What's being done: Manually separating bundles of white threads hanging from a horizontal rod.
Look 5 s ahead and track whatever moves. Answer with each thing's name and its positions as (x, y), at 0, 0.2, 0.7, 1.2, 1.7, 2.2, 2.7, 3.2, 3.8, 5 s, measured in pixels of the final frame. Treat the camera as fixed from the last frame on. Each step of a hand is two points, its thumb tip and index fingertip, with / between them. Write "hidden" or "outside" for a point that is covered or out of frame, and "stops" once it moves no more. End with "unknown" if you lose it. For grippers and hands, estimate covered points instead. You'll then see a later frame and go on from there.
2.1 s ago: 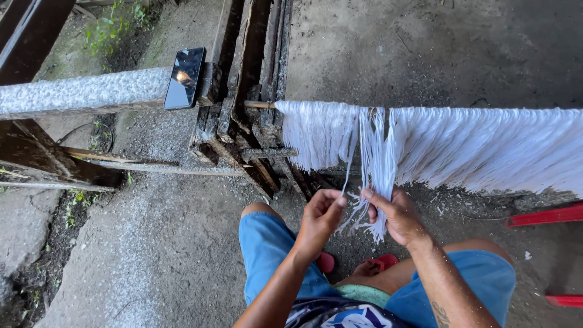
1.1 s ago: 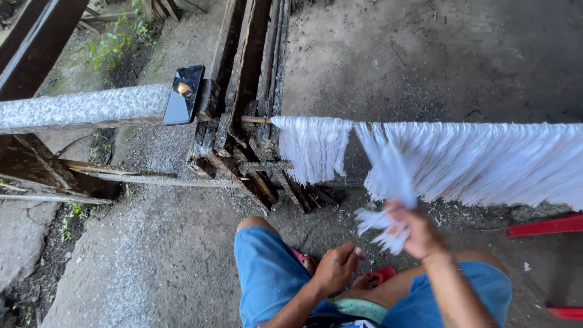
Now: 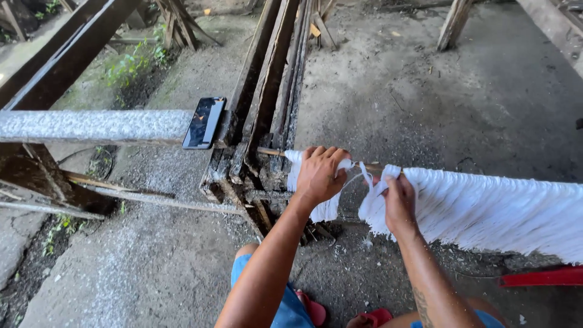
bundle of white threads: (375, 193) (368, 198) (367, 203) (367, 206) (372, 210) (364, 207) (352, 215) (358, 208) (374, 212) (364, 216)
left hand: (344, 174)/(345, 160) (349, 175)/(346, 160) (345, 175)/(345, 161) (362, 219)/(357, 206) (368, 231)/(366, 225) (355, 220)/(355, 218) (329, 209)/(338, 217) (354, 238)/(363, 252) (372, 237)/(370, 238) (364, 236)/(359, 237)
right hand: (381, 174)/(379, 175) (368, 176)/(364, 175) (357, 207)/(352, 208) (348, 274)/(341, 292) (372, 221)/(374, 225) (365, 221)/(369, 214) (363, 222)/(358, 230) (348, 238)/(347, 232) (356, 262)/(346, 283) (385, 236)/(381, 234)

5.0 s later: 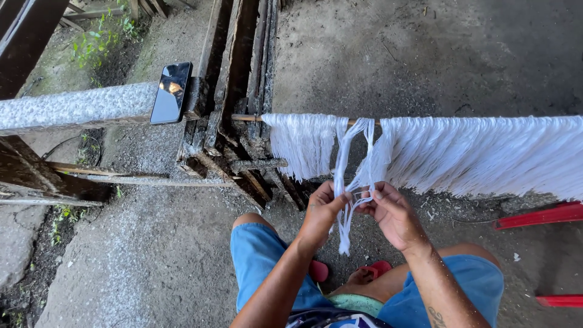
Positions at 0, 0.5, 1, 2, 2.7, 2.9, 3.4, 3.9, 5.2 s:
bundle of white threads: (351, 173) (344, 171) (350, 171) (352, 169) (348, 170) (350, 173) (351, 172) (355, 170) (362, 169)
left hand: (352, 194)/(347, 196) (340, 205)/(341, 207) (350, 200)/(350, 208) (343, 198)/(341, 200) (338, 193)/(340, 197) (340, 196)/(339, 202) (349, 202)/(346, 204) (346, 213)/(348, 223) (341, 195)/(341, 198)
right hand: (374, 191)/(370, 190) (372, 192)/(370, 194) (365, 216)/(366, 218) (349, 195)/(352, 196) (353, 200)/(357, 188) (352, 202)/(355, 190) (360, 194)/(354, 187) (350, 179)/(347, 183) (357, 190)/(357, 189)

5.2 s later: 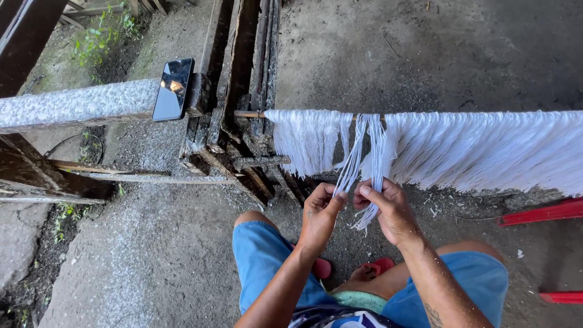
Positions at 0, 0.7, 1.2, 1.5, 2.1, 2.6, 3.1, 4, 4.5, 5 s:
bundle of white threads: (366, 166) (371, 169) (361, 164) (364, 165) (374, 168) (374, 167) (374, 170) (348, 144) (348, 165) (344, 165)
left hand: (345, 192)/(345, 195) (319, 184)/(320, 187) (361, 199)/(364, 203) (358, 215)/(351, 222) (329, 189)/(331, 191) (336, 206)/(338, 213) (328, 205)/(331, 210) (336, 133)/(329, 97) (329, 139)/(330, 112) (328, 181)/(337, 184)
right hand: (361, 187)/(361, 186) (376, 188)/(372, 188) (353, 207)/(349, 214) (367, 180)/(352, 180) (373, 180)/(370, 183) (363, 182)/(352, 189) (372, 189)/(368, 192) (348, 146)/(358, 128) (346, 177)/(337, 183) (368, 175)/(368, 188)

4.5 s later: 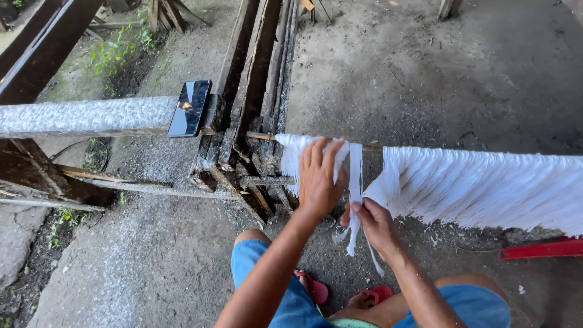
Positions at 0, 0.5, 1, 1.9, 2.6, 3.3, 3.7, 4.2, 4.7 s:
bundle of white threads: (355, 191) (351, 191) (356, 196) (347, 194) (350, 198) (343, 195) (351, 199) stops
left hand: (339, 165)/(342, 141) (336, 207)/(344, 210) (341, 234)/(348, 246) (339, 224)/(343, 228) (350, 237)/(345, 239) (328, 231)/(327, 242) (342, 236)/(336, 241) (317, 234)/(316, 244) (344, 245)/(342, 252)
right hand: (353, 203)/(344, 209) (374, 202)/(373, 214) (367, 210)/(364, 213) (372, 224)/(371, 229) (351, 225)/(349, 224) (372, 214)/(373, 223) (347, 229)/(342, 225) (375, 230)/(372, 231) (354, 232)/(350, 235)

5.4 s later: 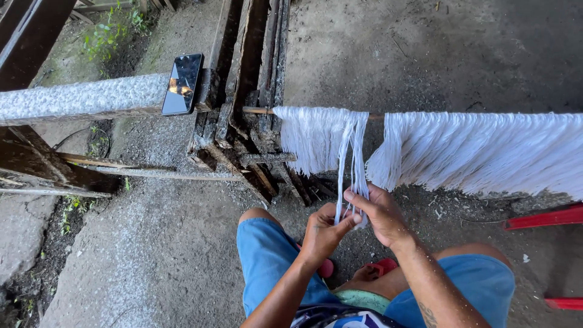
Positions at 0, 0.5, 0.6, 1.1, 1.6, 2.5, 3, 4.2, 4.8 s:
bundle of white threads: (353, 166) (355, 163) (359, 163) (368, 164) (363, 164) (368, 165) (363, 166) (373, 167) (362, 166)
left hand: (364, 218)/(355, 218) (348, 208)/(349, 215) (351, 203)/(348, 201) (316, 185)/(318, 186) (337, 194)/(336, 206) (335, 200)/(331, 220) (347, 191)/(349, 198) (338, 195)/(337, 197) (358, 216)/(354, 217)
right hand: (343, 193)/(346, 195) (340, 182)/(344, 184) (345, 183)/(349, 185) (368, 183)/(368, 183) (370, 174)/(378, 176) (368, 188)/(368, 186) (355, 199)/(358, 200) (367, 179)/(364, 180) (349, 193)/(348, 192)

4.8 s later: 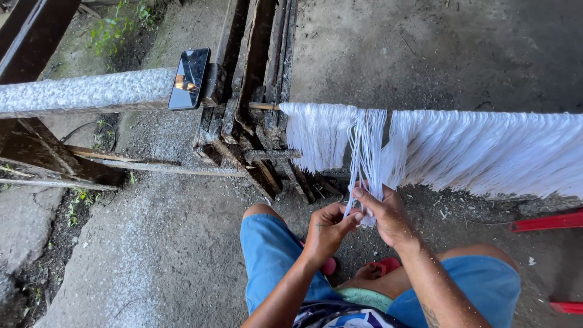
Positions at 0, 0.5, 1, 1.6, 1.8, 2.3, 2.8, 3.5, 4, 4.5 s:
bundle of white threads: (368, 164) (384, 165) (378, 167) (386, 166) (379, 167) (381, 169) (381, 169) (375, 167) (381, 168) (381, 170)
left hand: (363, 214)/(359, 215) (317, 195)/(318, 199) (353, 193)/(361, 190) (344, 214)/(350, 228) (347, 221)/(353, 233) (367, 194)/(369, 201) (360, 193)/(361, 200) (359, 193)/(358, 197) (342, 189)/(342, 194) (370, 241)/(375, 254)
right hand: (354, 190)/(354, 190) (388, 190)/(387, 190) (368, 198)/(369, 199) (392, 189)/(382, 189) (367, 205)/(356, 204) (362, 207)/(365, 203) (368, 199)/(364, 199) (363, 185)/(360, 194) (374, 185)/(369, 191) (376, 199)/(358, 198)

